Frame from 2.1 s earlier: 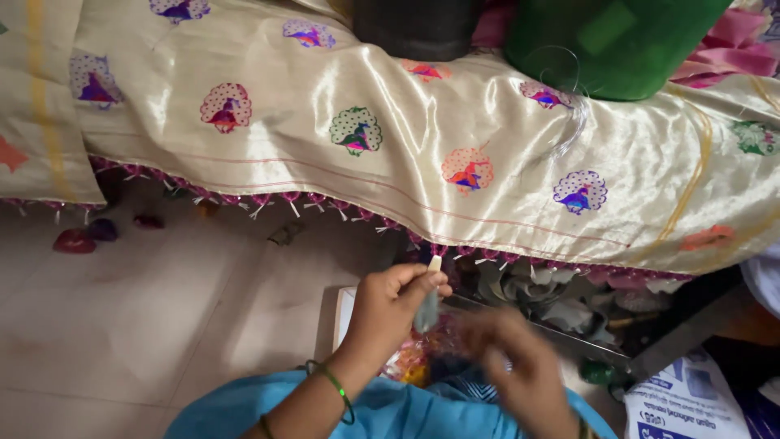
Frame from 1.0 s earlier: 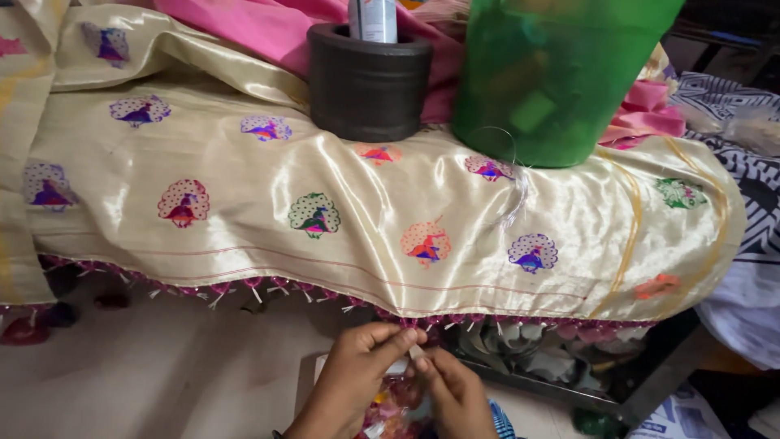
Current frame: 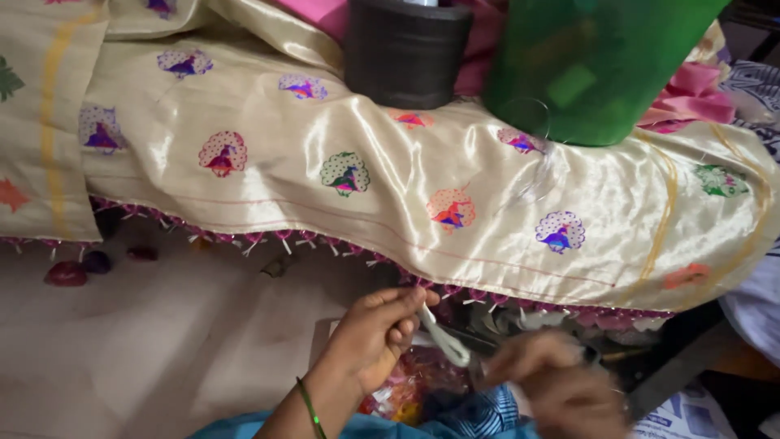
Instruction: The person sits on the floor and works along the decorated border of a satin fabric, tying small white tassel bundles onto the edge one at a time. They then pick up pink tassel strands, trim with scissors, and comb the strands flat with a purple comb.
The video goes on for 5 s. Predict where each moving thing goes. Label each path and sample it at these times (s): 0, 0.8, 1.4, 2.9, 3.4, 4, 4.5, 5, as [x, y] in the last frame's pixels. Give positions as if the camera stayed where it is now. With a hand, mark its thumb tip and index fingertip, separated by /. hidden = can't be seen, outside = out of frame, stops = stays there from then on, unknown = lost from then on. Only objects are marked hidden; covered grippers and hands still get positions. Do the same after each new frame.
white tassel thread bundle: [444, 338] [428, 351] [429, 340] [427, 305] [417, 307] [405, 309] [423, 307] [419, 307]
thin silver tying thread: [489, 301] [425, 395] [445, 340] [436, 319] hidden hidden hidden hidden
left hand: [417, 293]/[431, 301] [421, 297]/[432, 301] [428, 298]/[431, 301] [421, 307]/[424, 300] [400, 307]/[401, 300] [422, 302]/[419, 300] [420, 308]/[418, 301] [412, 299]/[409, 290]
right hand: [541, 415]/[528, 409] [442, 376]/[427, 322] [467, 339]/[455, 326] [470, 339]/[449, 323] [407, 287]/[393, 276] [424, 288]/[424, 271] [462, 335]/[445, 320] [416, 278]/[403, 268]

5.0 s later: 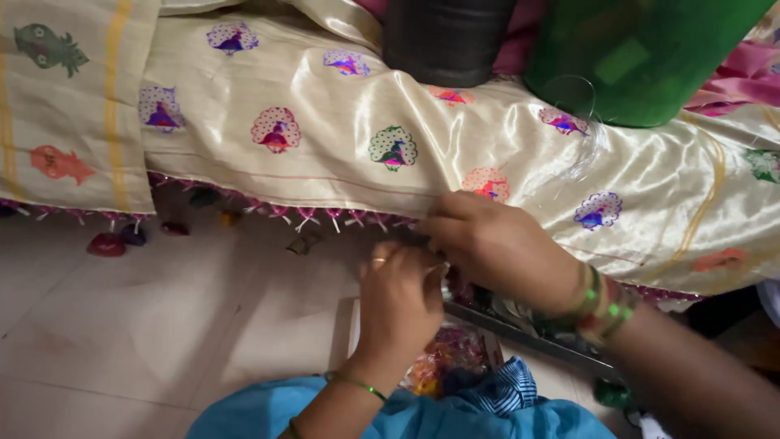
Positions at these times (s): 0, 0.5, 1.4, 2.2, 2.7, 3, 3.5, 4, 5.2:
white tassel thread bundle: [446, 281] [442, 281] [452, 274] [446, 306] [453, 300] [446, 288] [453, 310] [436, 287] [432, 298]
left hand: [439, 272]/[437, 263] [449, 283]/[442, 276] [454, 284]/[449, 281] [443, 278]/[443, 279] [451, 290]/[447, 285] [453, 298]/[453, 291] [430, 274]/[438, 262] [432, 273]/[428, 275] [446, 283]/[438, 277]
right hand: [447, 250]/[434, 240] [465, 273]/[458, 276] [460, 275]/[463, 274] [463, 288]/[450, 261] [472, 272]/[473, 264] [468, 269]/[469, 265] [469, 288]/[468, 280] [479, 295]/[464, 280] [462, 287]/[456, 268]

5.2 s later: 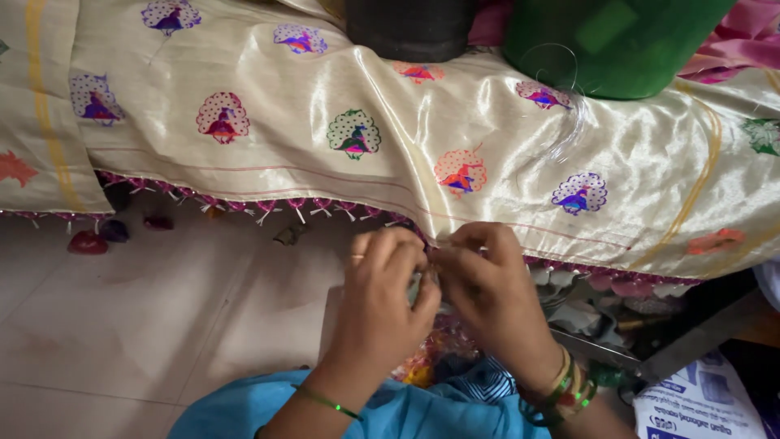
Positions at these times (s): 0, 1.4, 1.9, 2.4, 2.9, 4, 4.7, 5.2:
white tassel thread bundle: [416, 288] [423, 313] [423, 294] [433, 263] [432, 259] [422, 288] [432, 293] [417, 299]
black-handled metal scissors: hidden hidden hidden hidden [511, 349] [553, 323] [527, 292] [540, 325]
left hand: [429, 271]/[420, 265] [430, 291]/[427, 289] [415, 277]/[412, 274] [432, 263]/[427, 262] [415, 262]/[415, 263] [436, 256]/[445, 260] [436, 273]/[450, 279] [422, 272]/[433, 274]
right hand: [446, 275]/[438, 255] [451, 327]/[444, 310] unknown

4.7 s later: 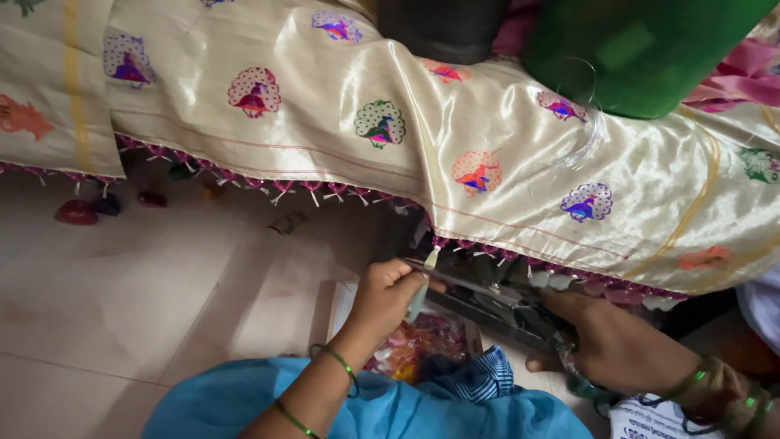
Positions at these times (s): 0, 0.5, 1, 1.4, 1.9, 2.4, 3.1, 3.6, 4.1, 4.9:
white tassel thread bundle: [419, 295] [403, 300] [420, 308] [432, 310] hidden hidden [429, 307] [409, 283] [425, 285] [432, 234]
black-handled metal scissors: [512, 301] [519, 334] [436, 428] [431, 393] stops
left hand: [425, 276]/[438, 283] [411, 274]/[421, 277] [421, 280]/[436, 285] [412, 274]/[428, 273] [375, 212]/[380, 210] [458, 341]/[470, 318] [439, 247]/[436, 246] [423, 250]/[426, 250] [432, 254]/[434, 259] [427, 251]/[422, 254]
right hand: [528, 366]/[525, 304] [556, 387]/[559, 375] outside/[506, 426] [460, 364]/[454, 355] [501, 320]/[502, 313] [454, 326]/[454, 317] [459, 286]/[454, 278] [435, 269]/[432, 252] [445, 262]/[448, 247] [457, 222]/[458, 213]

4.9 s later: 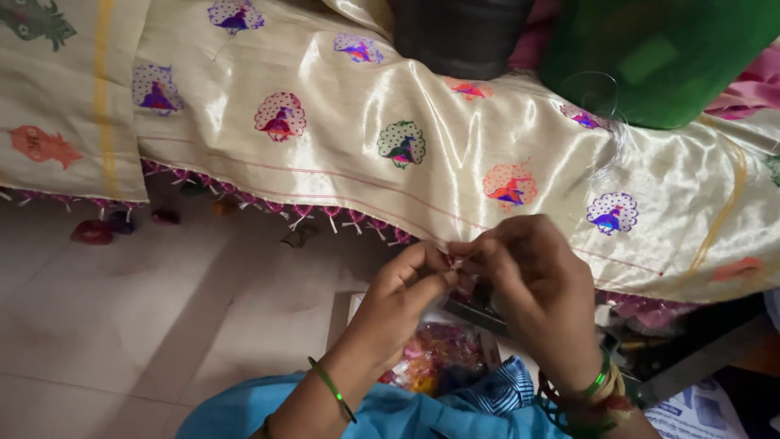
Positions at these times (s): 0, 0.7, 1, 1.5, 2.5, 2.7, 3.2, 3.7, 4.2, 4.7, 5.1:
white tassel thread bundle: [461, 261] [486, 256] [484, 266] [437, 285] [441, 304] [436, 294] [434, 277] [428, 278] [426, 286] stops
purple comb: hidden hidden hidden hidden outside outside outside [458, 432] [507, 328] [500, 326] hidden
left hand: [453, 277]/[448, 280] [448, 271]/[439, 274] [447, 274]/[458, 271] [437, 277]/[452, 285] [451, 259]/[462, 267] [457, 261]/[460, 274] [451, 258]/[459, 265] [442, 250]/[452, 261] [440, 254]/[447, 265] [442, 255]/[447, 268] [437, 289]/[441, 294]
right hand: [487, 249]/[486, 239] [568, 233]/[579, 222] [574, 263]/[589, 251] [430, 354]/[438, 343] [455, 275]/[434, 277] [451, 281]/[435, 289] outside unknown

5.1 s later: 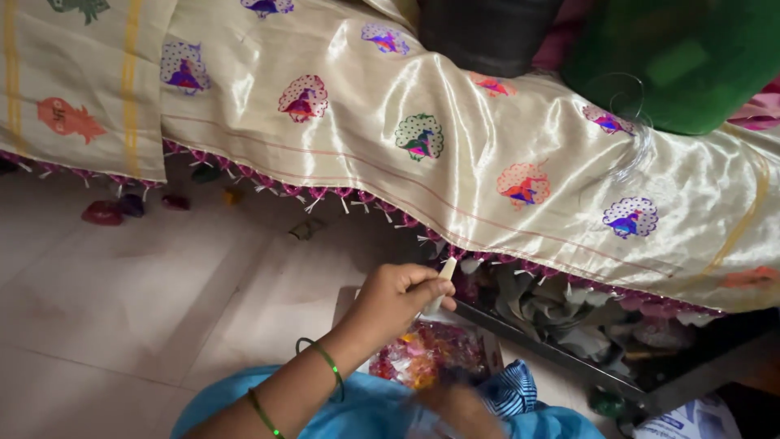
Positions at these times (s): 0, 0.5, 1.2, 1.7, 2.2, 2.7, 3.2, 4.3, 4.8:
white tassel thread bundle: [441, 283] [451, 276] [460, 302] [467, 301] [448, 296] [446, 288] [454, 295] [452, 272] [449, 288]
left hand: [447, 286]/[450, 293] [435, 272]/[430, 272] [453, 265]/[463, 269] [456, 272]/[461, 268] [453, 280]/[467, 285] [444, 292]/[441, 298] [462, 281]/[463, 293] [448, 268]/[454, 272] [447, 262]/[460, 272]
right hand: [446, 371]/[446, 354] [460, 275]/[442, 285] [475, 296]/[445, 307] [477, 327]/[462, 343] [439, 325]/[429, 334] [457, 270]/[440, 275] [458, 292]/[436, 300] [575, 249]/[572, 241] [478, 344]/[477, 339]

